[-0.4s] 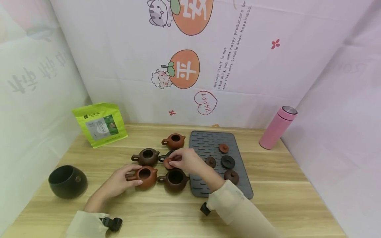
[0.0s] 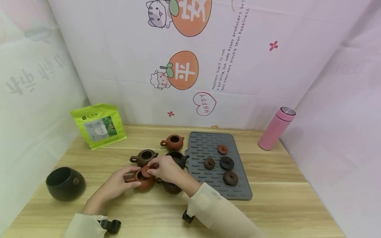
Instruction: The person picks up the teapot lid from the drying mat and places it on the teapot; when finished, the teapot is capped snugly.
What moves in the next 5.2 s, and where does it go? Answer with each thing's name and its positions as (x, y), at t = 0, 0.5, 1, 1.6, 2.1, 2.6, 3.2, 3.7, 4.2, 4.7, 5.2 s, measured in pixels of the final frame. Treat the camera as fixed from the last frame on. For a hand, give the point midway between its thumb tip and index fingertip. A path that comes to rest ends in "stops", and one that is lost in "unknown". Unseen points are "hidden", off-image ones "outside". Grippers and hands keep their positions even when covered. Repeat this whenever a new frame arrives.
large dark brown teapot lid: (230, 178) (230, 178) (230, 178) (230, 178) (230, 178) (229, 177) (203, 170) (175, 176) stops
left hand: (145, 175) (145, 175) (145, 173) (170, 172) (178, 177) (177, 178) (177, 177) (177, 177) (177, 178) (168, 167) (149, 153)
right hand: (151, 170) (145, 173) (154, 168) (202, 161) (230, 171) (234, 176) (207, 170) (181, 173) (176, 176) (194, 166) (214, 163)

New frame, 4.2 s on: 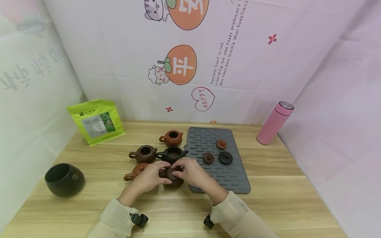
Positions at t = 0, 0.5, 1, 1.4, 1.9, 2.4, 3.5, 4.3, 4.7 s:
small brown teapot lid: (208, 158) (208, 158) (208, 158) (207, 158) (189, 150) (157, 145) (143, 150) hidden hidden
left hand: (175, 173) (167, 162) (148, 149) (146, 151) (146, 152) (146, 152) (146, 151) (171, 149) (174, 151)
right hand: (175, 172) (193, 161) (213, 159) (211, 159) (193, 151) (162, 146) (150, 149) (203, 149) (224, 151)

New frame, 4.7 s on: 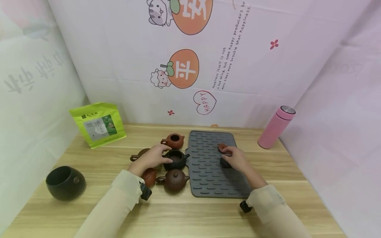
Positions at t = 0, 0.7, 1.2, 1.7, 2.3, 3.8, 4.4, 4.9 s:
black teapot lid: (225, 162) (226, 161) (209, 154) (186, 153) (174, 155) stops
small orange clay teapot lid: (222, 147) (222, 147) (222, 147) (222, 147) (222, 147) (222, 148) (206, 140) (181, 135)
left hand: (176, 155) (176, 156) (175, 156) (175, 156) (176, 157) (177, 140) stops
right hand: (225, 154) (231, 160) (215, 154) (192, 152) (180, 154) (228, 148) (210, 139) (186, 135)

